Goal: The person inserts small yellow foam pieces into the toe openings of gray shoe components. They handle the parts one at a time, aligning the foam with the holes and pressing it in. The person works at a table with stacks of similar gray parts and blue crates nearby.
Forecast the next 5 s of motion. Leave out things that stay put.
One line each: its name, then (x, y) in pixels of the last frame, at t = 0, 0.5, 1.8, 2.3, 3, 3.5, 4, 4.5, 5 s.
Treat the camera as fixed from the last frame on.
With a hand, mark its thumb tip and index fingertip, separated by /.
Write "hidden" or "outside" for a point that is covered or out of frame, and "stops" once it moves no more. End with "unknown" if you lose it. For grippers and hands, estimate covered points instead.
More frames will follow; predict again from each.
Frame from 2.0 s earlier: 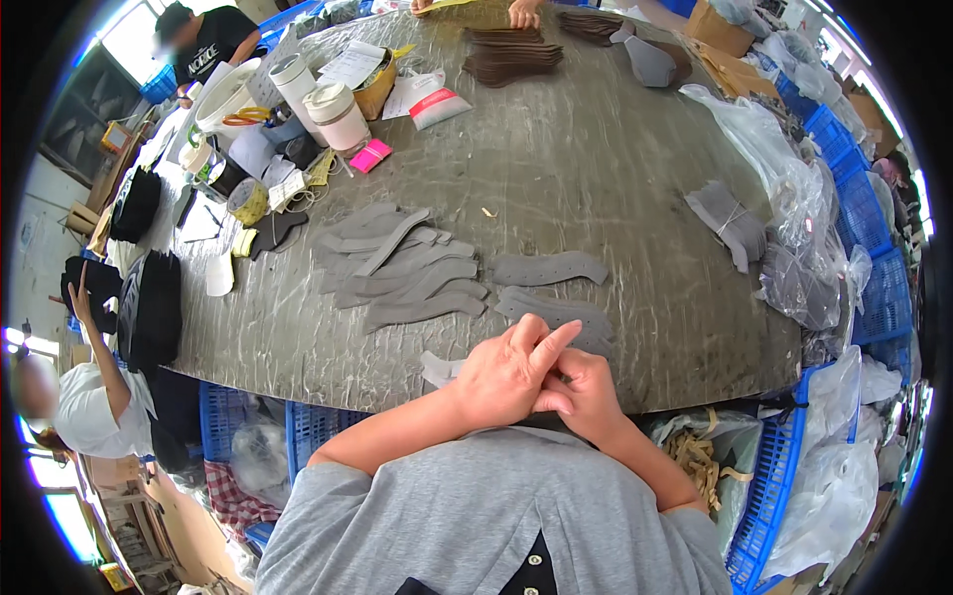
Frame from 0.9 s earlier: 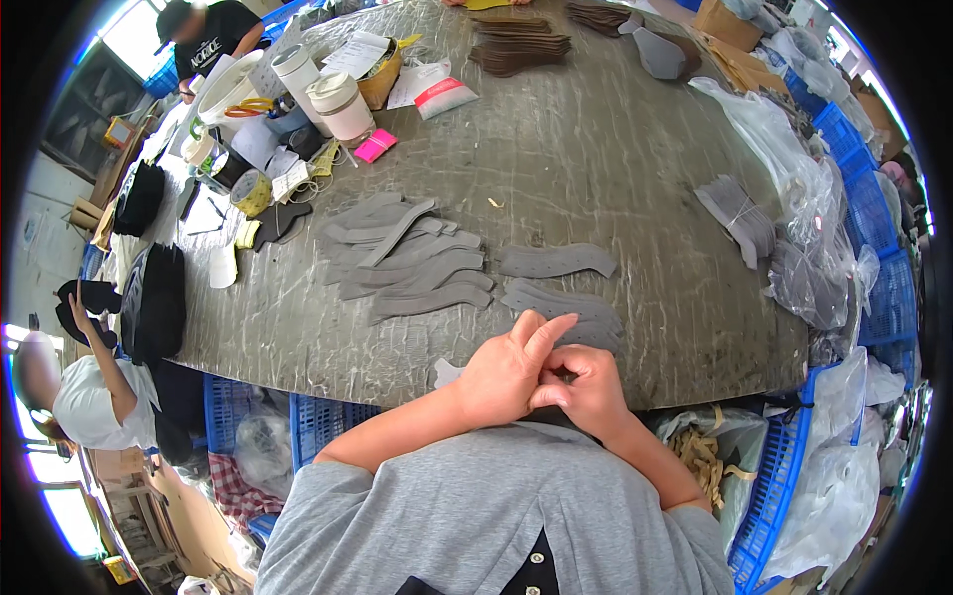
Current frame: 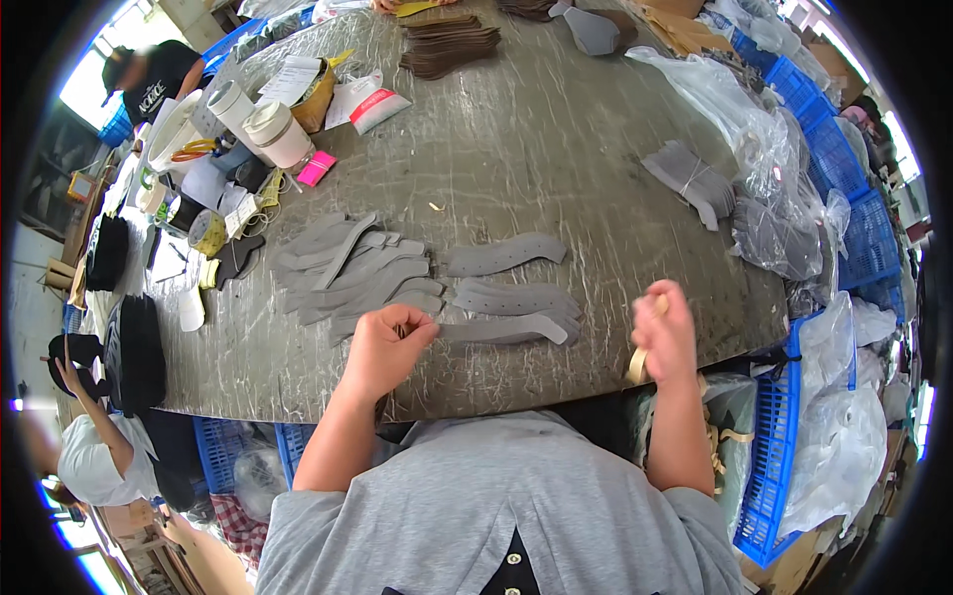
narrow gray curved strip: (380, 308) (380, 308) (403, 311) (406, 296) (400, 371) (480, 347) (400, 362) (392, 362) (485, 355)
tan backing paper strips: (640, 358) hidden (624, 350) (611, 346) hidden hidden hidden hidden (525, 391)
left hand: (434, 330)/(429, 331) (464, 331)/(456, 330) (385, 331)/(373, 329) (417, 315)/(401, 292) (537, 401)/(522, 296) (496, 388)/(510, 287) (521, 418)/(514, 290) (522, 419)/(526, 299) (515, 386)/(516, 293)
right hand: (639, 301)/(645, 298) (566, 329)/(577, 322) (556, 339)/(546, 320) (527, 344)/(521, 327) (503, 358)/(497, 354) (491, 356)/(489, 357) (500, 356)/(499, 354) stops

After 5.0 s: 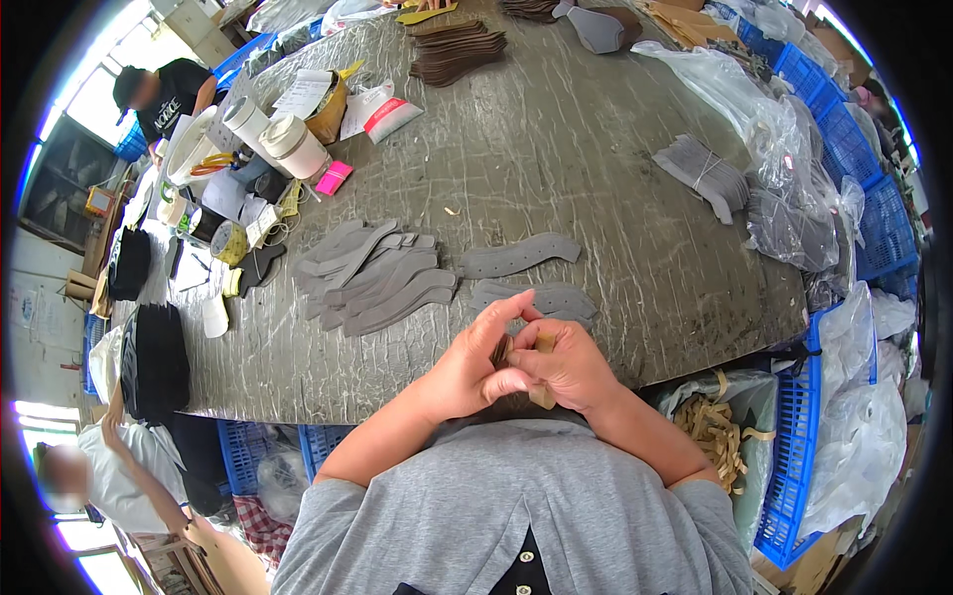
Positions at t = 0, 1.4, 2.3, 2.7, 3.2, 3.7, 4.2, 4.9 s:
narrow gray curved strip: (499, 354) (521, 336) (513, 339) (508, 335) (485, 336) hidden hidden hidden
narrow gray curved strip: hidden (399, 309) (399, 309) (399, 309) (399, 309) (419, 374) (507, 376) (522, 334)
tan backing paper strips: (541, 390) (598, 320) (634, 361) (593, 367) (525, 354) (531, 364) (538, 375) (613, 367)
left hand: (528, 384)/(529, 293) (473, 342)/(467, 338) (477, 338)/(469, 335) (468, 336)/(463, 333) (449, 341)/(418, 287) (539, 412)/(534, 312) (503, 337)/(512, 316) (469, 335)/(462, 336)
right hand: (512, 358)/(514, 358) (575, 329)/(583, 319) (563, 348)/(537, 329) (523, 367)/(497, 349) (504, 357)/(502, 348) (504, 363)/(496, 358) (520, 335)/(516, 339) (582, 326)/(591, 323)

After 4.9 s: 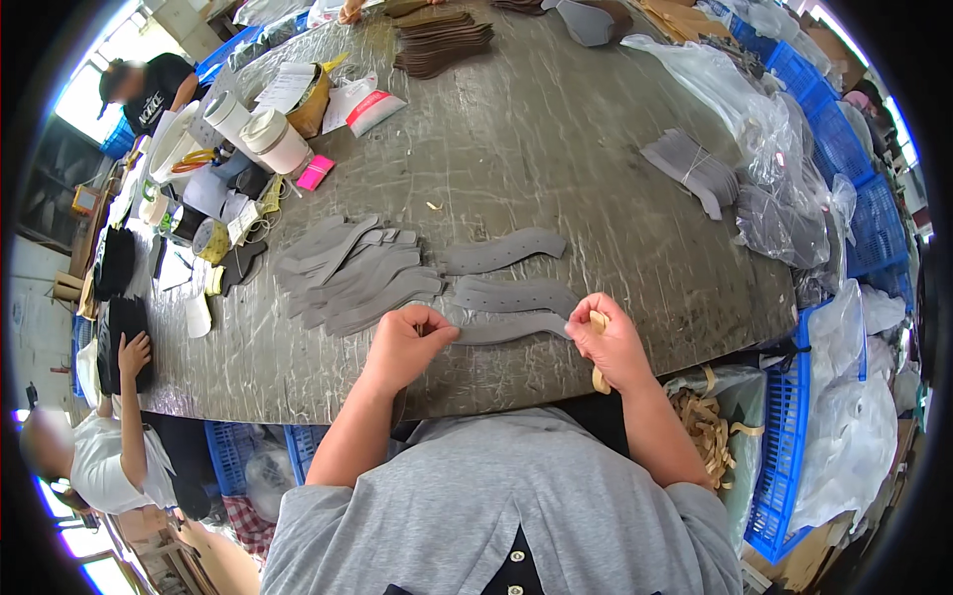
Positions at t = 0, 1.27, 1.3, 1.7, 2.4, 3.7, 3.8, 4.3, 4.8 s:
narrow gray curved strip: hidden hidden hidden (381, 307) (382, 307) (488, 358) (485, 359) (500, 355) (487, 386)
stack of gray perforated shoe pieces: (515, 296) (515, 296) (515, 296) (515, 296) (503, 319) (512, 320) stops
tan backing paper strips: (600, 364) (615, 358) (625, 358) (611, 351) (615, 355) (535, 399) (533, 400) (536, 387) (539, 388)
left hand: (453, 332)/(445, 333) (449, 332)/(445, 329) (442, 334)/(438, 332) (484, 338)/(477, 322) (361, 323)/(352, 301) (519, 407)/(503, 298) (512, 399)/(501, 295) (508, 400)/(496, 280) (483, 332)/(493, 305)
right hand: (568, 323)/(577, 319) (544, 344)/(522, 322) (554, 339)/(535, 319) (538, 338)/(529, 325) (539, 340)/(529, 322) (491, 364)/(488, 358) (489, 362)/(488, 358) (487, 348)/(483, 349) (516, 329)/(507, 329)

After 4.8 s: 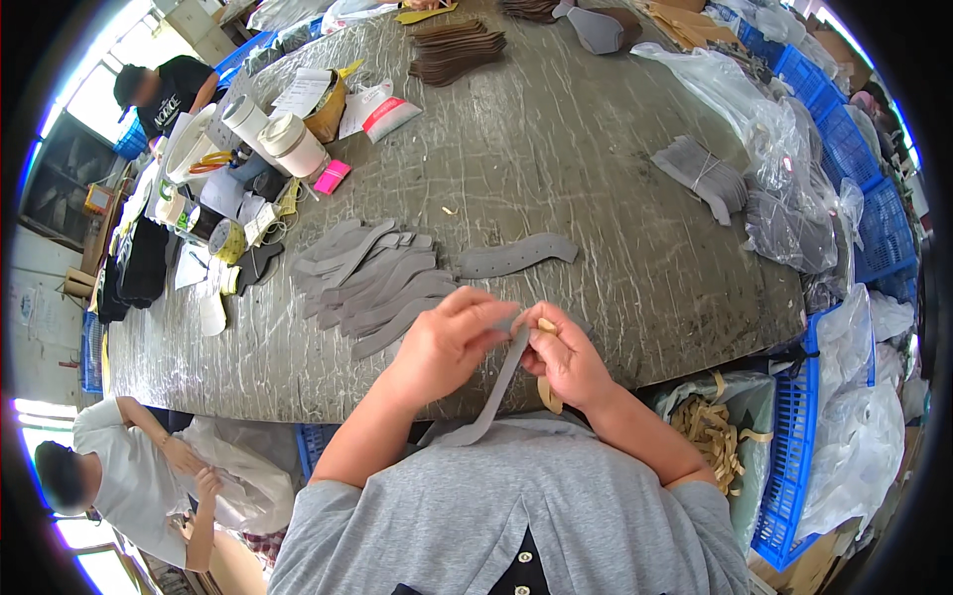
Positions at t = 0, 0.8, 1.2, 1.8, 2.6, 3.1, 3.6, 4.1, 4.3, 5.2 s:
narrow gray curved strip: (499, 387) (504, 363) (505, 368) (504, 365) (514, 368) stops
tan backing paper strips: (549, 390) (567, 367) (622, 362) (590, 360) (714, 380) hidden hidden hidden hidden hidden
left hand: (496, 333)/(505, 307) (472, 380)/(487, 368) (473, 389)/(495, 375) (478, 385)/(494, 375) (475, 388)/(500, 375) (476, 388)/(499, 377) (477, 387)/(499, 377) (491, 386)/(501, 380) stops
right hand: (528, 331)/(520, 331) (572, 347)/(576, 347) (551, 376)/(549, 371) (584, 343)/(587, 344) (659, 400)/(666, 394) (587, 386)/(589, 384) (637, 355)/(640, 356) (606, 365)/(613, 364) stops

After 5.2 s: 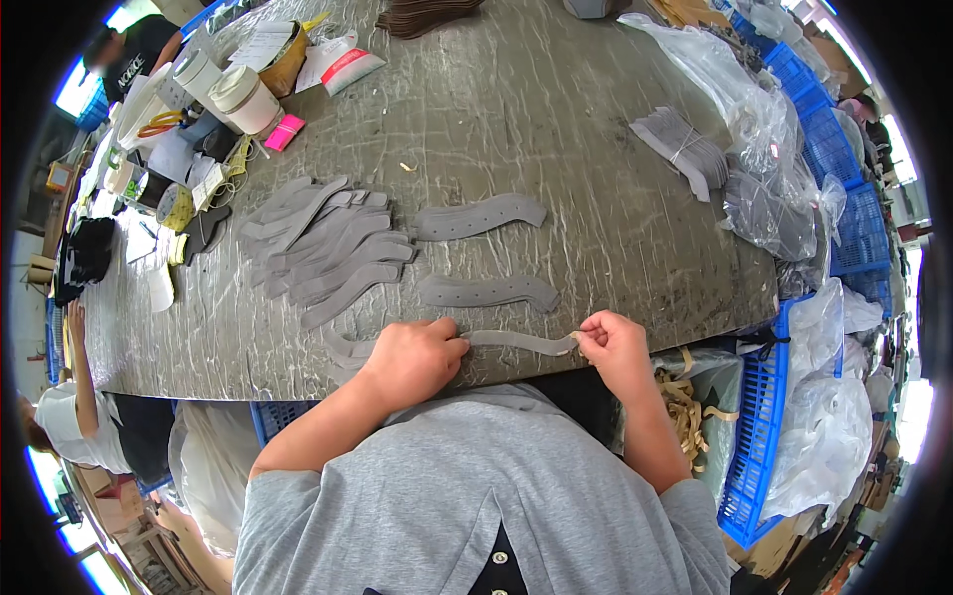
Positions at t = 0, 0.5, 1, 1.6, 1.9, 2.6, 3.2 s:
right hand: (580, 338)/(583, 333) (587, 329)/(594, 327) (576, 328)/(580, 326) (592, 325)/(596, 325) (680, 323)/(683, 319) (688, 327)/(691, 315) (566, 341)/(571, 338)

